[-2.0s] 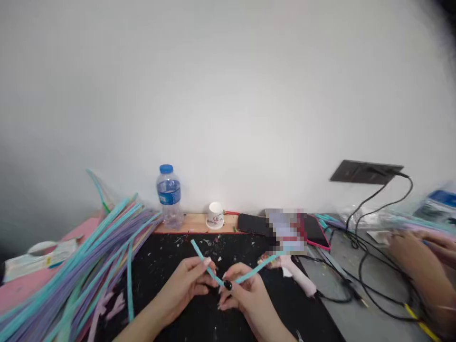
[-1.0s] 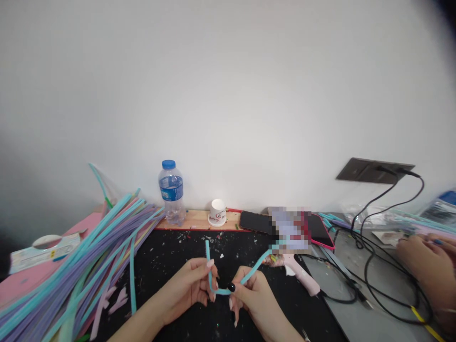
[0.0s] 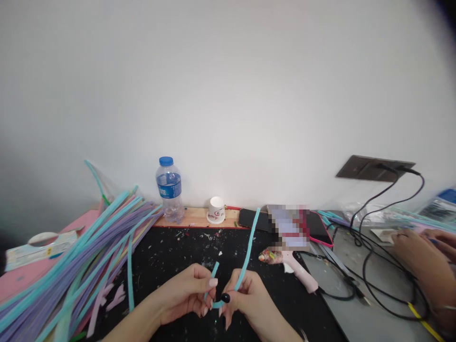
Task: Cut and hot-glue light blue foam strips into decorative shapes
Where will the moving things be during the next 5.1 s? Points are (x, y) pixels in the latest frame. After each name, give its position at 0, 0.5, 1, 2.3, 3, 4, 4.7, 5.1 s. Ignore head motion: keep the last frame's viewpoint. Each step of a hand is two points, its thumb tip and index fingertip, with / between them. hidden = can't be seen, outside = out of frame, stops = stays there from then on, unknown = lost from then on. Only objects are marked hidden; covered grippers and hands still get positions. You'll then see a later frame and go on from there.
light blue foam strip: (236, 288) (239, 287) (227, 284) (245, 265) (245, 267) (247, 267) (243, 270) (247, 269)
left hand: (218, 278)/(212, 292) (221, 292)/(215, 314) (225, 316)/(211, 340) (218, 276)/(226, 275) (217, 272)/(223, 270) (213, 268)/(218, 271) (221, 278)/(230, 283) (218, 276)/(225, 286)
right hand: (222, 296)/(230, 297) (223, 294)/(232, 297) (215, 309)/(218, 294) (237, 264)/(229, 267) (235, 265)/(233, 269) (234, 264)/(231, 271) (229, 270)/(229, 277) (230, 268)/(229, 279)

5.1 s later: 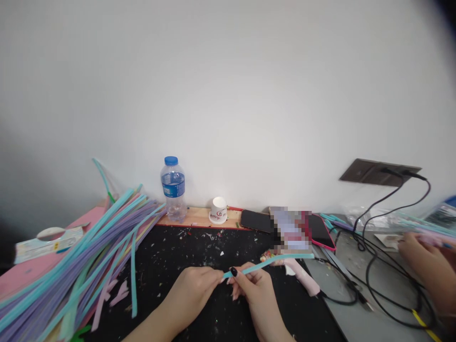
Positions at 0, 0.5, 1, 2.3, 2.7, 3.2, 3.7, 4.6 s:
light blue foam strip: (249, 270) (251, 265) (247, 269) (242, 268) (242, 268) (240, 265) (250, 268) (250, 269)
left hand: (221, 276)/(227, 286) (219, 264)/(224, 260) (225, 278)/(230, 284) (225, 280)/(216, 293) (228, 292)/(215, 304) (230, 301)/(219, 312) (223, 284)/(225, 291) (223, 282)/(225, 288)
right hand: (233, 268)/(231, 279) (242, 262)/(240, 265) (234, 268)/(233, 273) (230, 270)/(231, 281) (229, 272)/(231, 284) (227, 278)/(233, 284) (237, 269)/(241, 279) (237, 267)/(241, 281)

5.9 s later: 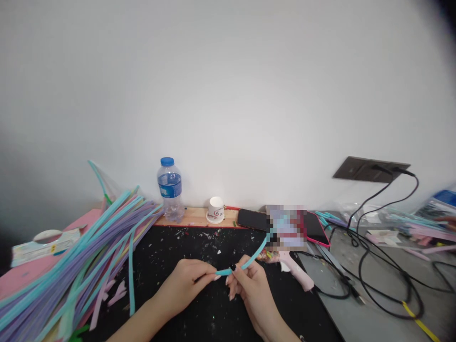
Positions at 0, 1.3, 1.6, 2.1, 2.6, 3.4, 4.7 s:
light blue foam strip: (247, 265) (211, 307) (202, 303) (199, 297) stops
red and yellow scissors: hidden hidden hidden hidden hidden (287, 242) (271, 220)
phone with lit screen: (286, 226) (286, 226) (283, 224) (302, 221) (322, 243) stops
black phone: (253, 220) (253, 220) (253, 220) (253, 220) (253, 220) (259, 217) (298, 223)
left hand: (218, 274)/(220, 282) (201, 241)/(200, 248) (205, 244)/(203, 252) (205, 245)/(204, 255) stops
right hand: (232, 262)/(236, 274) (281, 228)/(284, 219) (276, 229)/(289, 222) (296, 227)/(311, 219) (282, 232)/(280, 226) (274, 232)/(272, 215) (271, 224)/(275, 219)

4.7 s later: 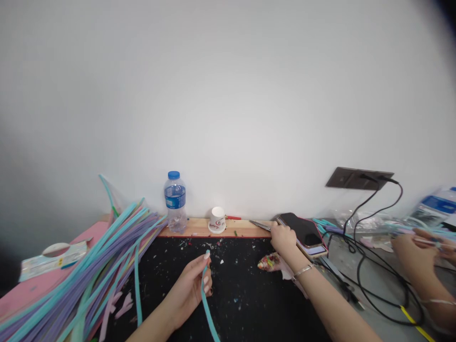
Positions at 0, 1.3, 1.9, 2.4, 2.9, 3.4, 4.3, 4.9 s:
light blue foam strip: (205, 302) (200, 308) (201, 314) (204, 304) (194, 286) (230, 260) (251, 265) (217, 230)
red and yellow scissors: (271, 229) (234, 257) (235, 262) (252, 259) (255, 270) (253, 270) (260, 268) (272, 264)
left hand: (213, 254)/(210, 265) (212, 258)/(210, 273) (215, 263)/(212, 280) (217, 263)/(225, 264) (207, 248)/(210, 251) (216, 260)/(209, 263) (225, 286)/(228, 306) (199, 249)/(202, 258)
right hand: (271, 233)/(274, 227) (248, 259)/(242, 243) (232, 267)/(232, 267) (242, 268)/(240, 258) (253, 269)/(245, 277) (233, 281)/(239, 270) (242, 264)/(247, 272) (264, 257)/(258, 268)

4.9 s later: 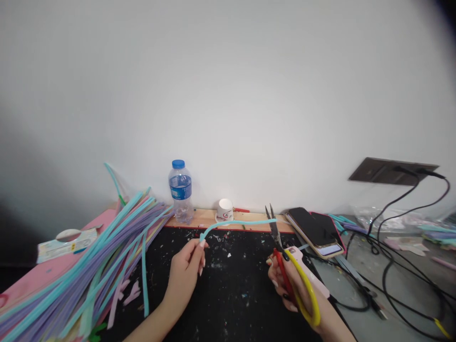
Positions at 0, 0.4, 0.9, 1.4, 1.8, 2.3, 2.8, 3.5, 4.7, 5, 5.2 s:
light blue foam strip: (224, 224) (203, 215) (239, 228) (243, 235) (244, 237) (243, 235) (243, 235) (240, 234) (234, 280) (242, 278) (239, 283)
red and yellow scissors: (286, 264) (299, 258) (251, 284) (252, 289) (251, 288) (251, 288) (250, 288) (247, 289) (244, 266) stops
left hand: (206, 244)/(209, 252) (198, 236)/(202, 235) (219, 250)/(219, 265) (221, 255)/(218, 272) (220, 255)/(218, 272) (221, 255)/(217, 273) (220, 256)/(219, 272) (221, 254)/(219, 270) (232, 280)/(239, 282) (235, 275)/(232, 289) (236, 276)/(231, 293)
right hand: (278, 257)/(270, 267) (294, 248)/(283, 261) (251, 296)/(261, 301) (247, 302)/(260, 305) (246, 301)/(261, 305) (244, 298)/(261, 304) (242, 300)/(260, 305) (234, 295)/(255, 310) (243, 276)/(241, 285) (244, 281)/(241, 280) (244, 284)/(239, 288)

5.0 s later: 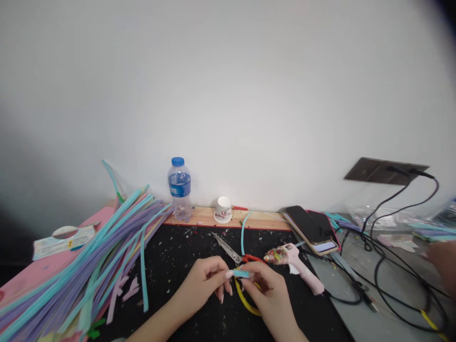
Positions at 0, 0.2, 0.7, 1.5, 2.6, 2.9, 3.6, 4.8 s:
light blue foam strip: (240, 274) (238, 278) (237, 282) (240, 284) (236, 283) (237, 285) (239, 285) (240, 273)
left hand: (234, 271)/(230, 284) (235, 271)/(230, 287) (235, 274)/(229, 291) (239, 283)/(230, 289) (233, 281)/(239, 292) (234, 284)/(243, 293) (234, 282)/(238, 296) (231, 273)/(236, 284)
right hand: (242, 276)/(239, 276) (243, 279)/(238, 283) (242, 282)/(239, 289) (240, 284)/(241, 286) (237, 273)/(242, 286) (238, 276)/(243, 295) (242, 272)/(251, 295) (239, 272)/(240, 279)

